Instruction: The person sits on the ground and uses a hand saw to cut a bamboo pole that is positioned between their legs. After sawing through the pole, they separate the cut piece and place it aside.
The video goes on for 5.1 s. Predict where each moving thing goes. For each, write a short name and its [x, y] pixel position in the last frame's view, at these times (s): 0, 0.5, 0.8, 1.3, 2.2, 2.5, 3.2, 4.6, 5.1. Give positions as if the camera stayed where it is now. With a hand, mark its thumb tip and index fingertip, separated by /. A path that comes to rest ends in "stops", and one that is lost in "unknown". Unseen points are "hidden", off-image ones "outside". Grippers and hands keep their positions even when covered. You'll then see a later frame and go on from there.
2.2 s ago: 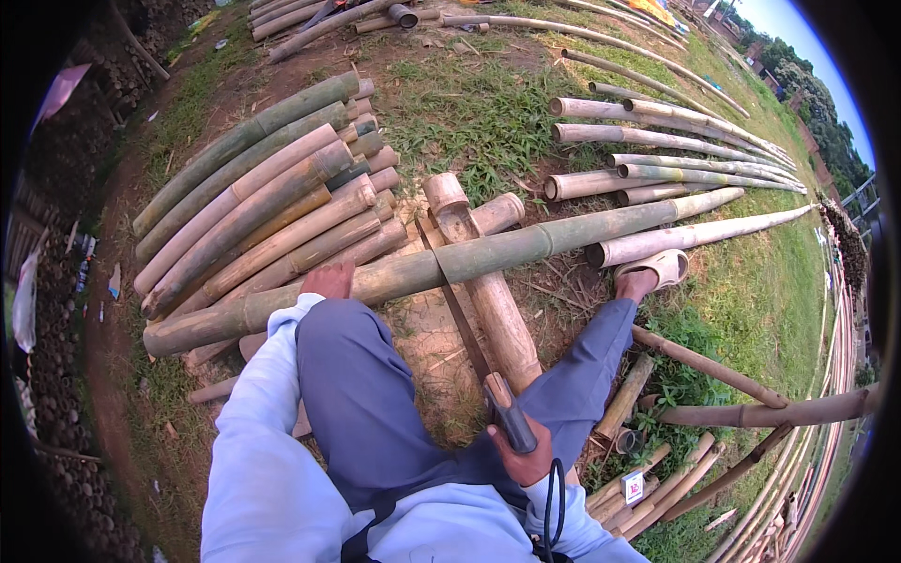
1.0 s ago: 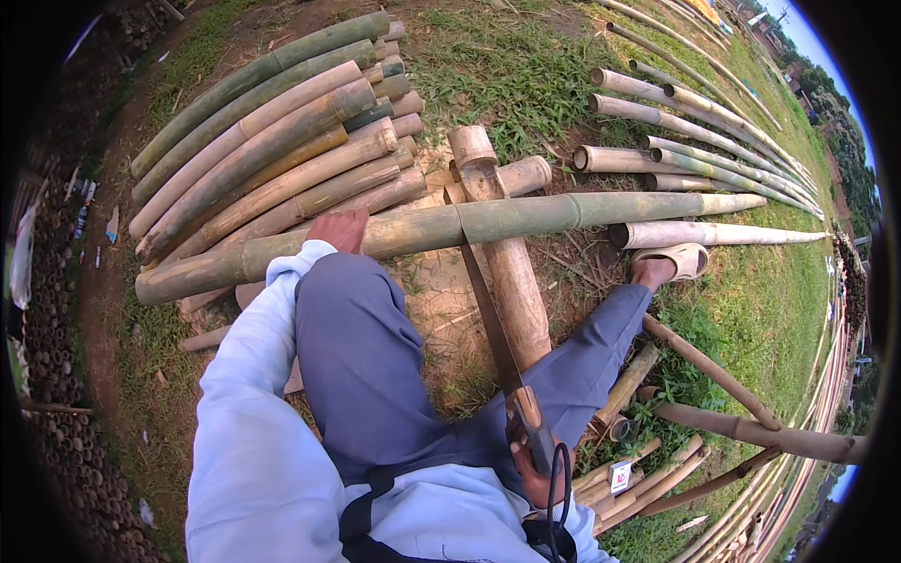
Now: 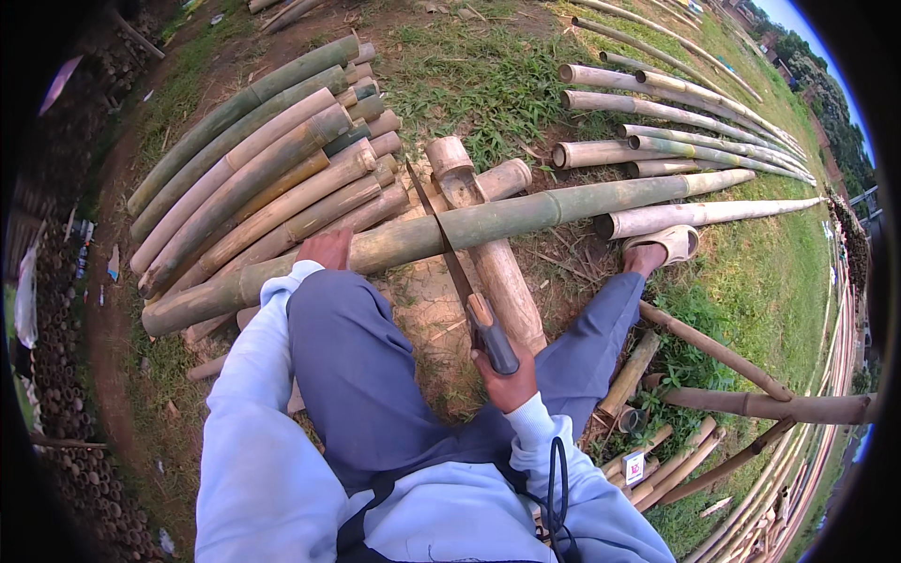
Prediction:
hand saw: [462, 281] [467, 245] [488, 328] [488, 361] [452, 262] [476, 319] [457, 262] [631, 435] [623, 441]
long green bamboo pole: [549, 208] [556, 215] [553, 210] [552, 209] [560, 209] [557, 208] [567, 211] [587, 203] [587, 203]
short green bamboo section: [282, 274] [285, 271] [290, 273] [287, 278] [293, 274] [292, 279] [300, 280] [352, 245] [345, 243]
left hand: [357, 269]/[348, 237] [365, 255]/[357, 238] [367, 284]/[356, 243] [357, 282]/[346, 244] [364, 280]/[357, 244] [362, 285]/[354, 248] [364, 285]/[357, 247] [342, 264]/[336, 229] [338, 256]/[334, 222]
right hand: [481, 356]/[487, 345] [476, 324]/[484, 327] [504, 400]/[506, 384] [504, 428]/[508, 411] [471, 339]/[479, 332] [491, 388]/[496, 379] [474, 340]/[479, 331] [591, 488]/[596, 490] [578, 473]/[583, 476]

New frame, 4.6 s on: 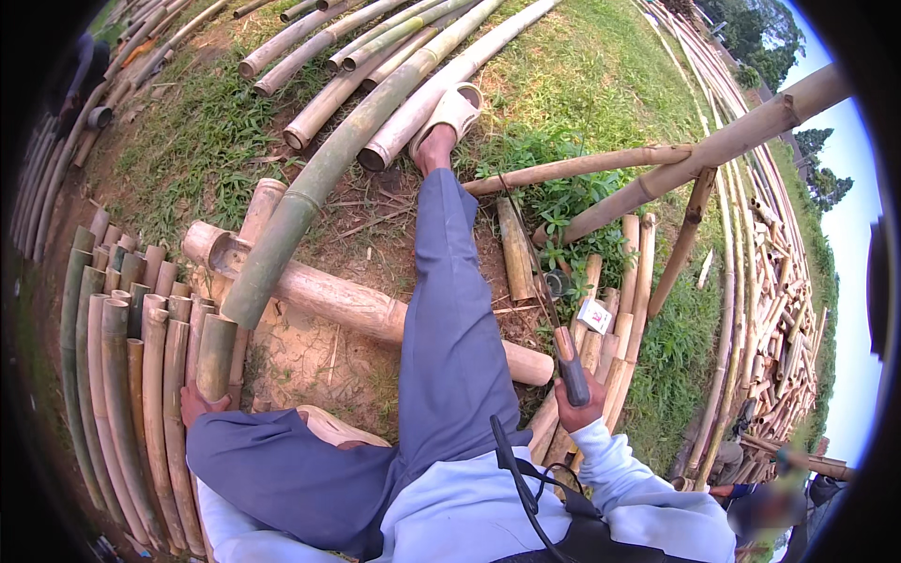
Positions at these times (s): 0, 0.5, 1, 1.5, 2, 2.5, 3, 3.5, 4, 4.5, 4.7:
hand saw: [548, 303] [552, 307] [515, 267] [504, 266] [505, 258] stops
long green bamboo pole: [317, 176] [317, 176] [317, 176] [317, 176] [317, 176] [317, 176] [317, 176] [317, 176] [317, 176] [319, 162] [323, 152]
short green bamboo section: [211, 387] [208, 388] [234, 400] [241, 471] [248, 447] [198, 456] [90, 394] [91, 397] [83, 395] stops
left hand: [223, 403]/[195, 385] [219, 398]/[192, 380] [225, 410]/[204, 390] [254, 410]/[230, 394] [252, 405]/[239, 393] [209, 444]/[167, 410] [97, 373]/[66, 333] [95, 366]/[71, 345] [190, 380]/[171, 347] [245, 327]/[229, 299] [213, 230]/[214, 223]
right hand: [556, 379]/[563, 376] [539, 370]/[545, 368] [497, 332]/[504, 322] [514, 342]/[509, 319] [531, 281]/[533, 254] [503, 262]/[509, 237] [512, 274]/[519, 245] [510, 270]/[514, 242] [444, 287]/[441, 260] [403, 348]/[381, 311] [399, 372]/[373, 317]

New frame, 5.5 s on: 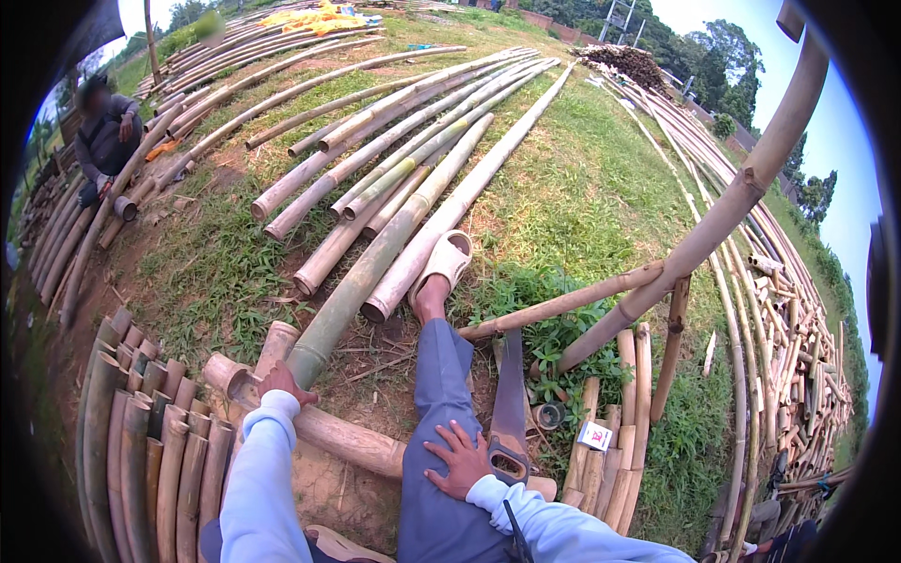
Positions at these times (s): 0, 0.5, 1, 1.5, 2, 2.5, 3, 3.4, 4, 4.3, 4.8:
long green bamboo pole: [377, 256] [364, 267] [295, 337] [275, 415] [267, 427] stops
left hand: [313, 400]/[279, 371] [296, 404]/[269, 375] [209, 513]/[179, 479] outside/[187, 549] [205, 554]/[170, 529] [227, 517]/[225, 511] [246, 497]/[240, 483] [245, 539]/[224, 519] outside outside outside

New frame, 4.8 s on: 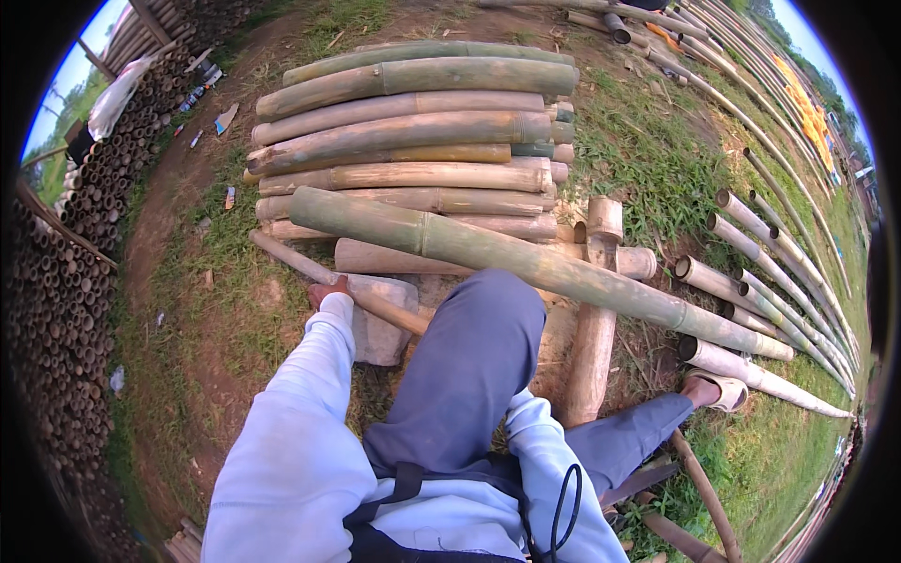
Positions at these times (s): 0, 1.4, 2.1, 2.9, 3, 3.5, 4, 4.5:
thin pale bamboo stick: [394, 314] [413, 260] [466, 241] [532, 252] [533, 251] [526, 244] [520, 244] [481, 236]
left hand: [345, 276]/[315, 289] [386, 240]/[382, 247] [440, 228]/[439, 239] [540, 298]/[549, 255] [542, 298]/[552, 255] [562, 296]/[565, 255] [559, 299]/[557, 266] [537, 286]/[534, 255]
right hand: [499, 366]/[503, 356] [611, 326]/[611, 311] [649, 303]/[647, 297] [623, 300]/[630, 297] [624, 300]/[630, 297] [629, 290]/[634, 283] [622, 309]/[634, 292] [638, 472]/[656, 464]

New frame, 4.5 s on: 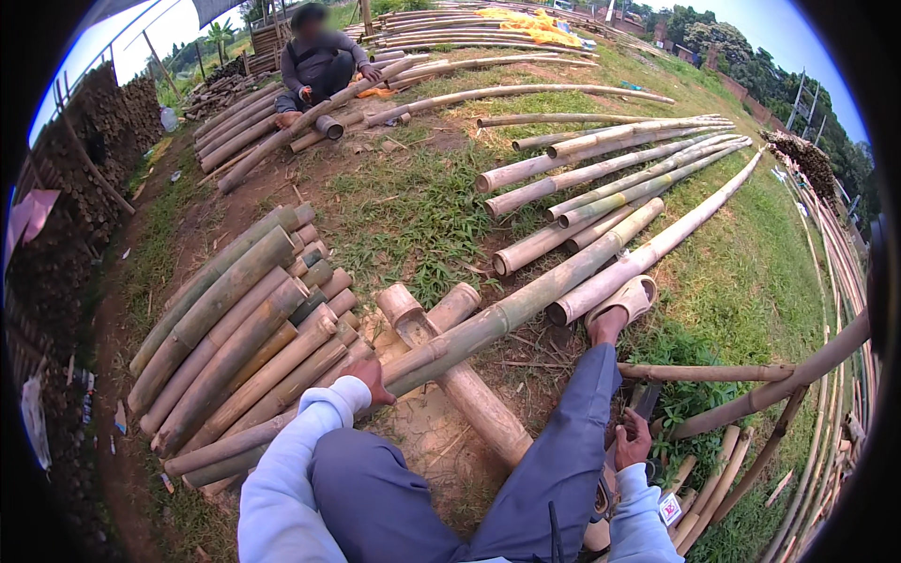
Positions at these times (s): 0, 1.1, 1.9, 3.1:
hand saw: [638, 411] [615, 444] [644, 453] [618, 456]
thin pale bamboo stick: [307, 410] [279, 420] [288, 410] [300, 406]
left hand: [391, 400]/[373, 379] [353, 407]/[339, 383] [351, 390]/[345, 377] [355, 402]/[342, 382]
right hand: [616, 430]/[624, 411] [584, 507]/[594, 499] [628, 487]/[639, 482] [567, 503]/[576, 489]

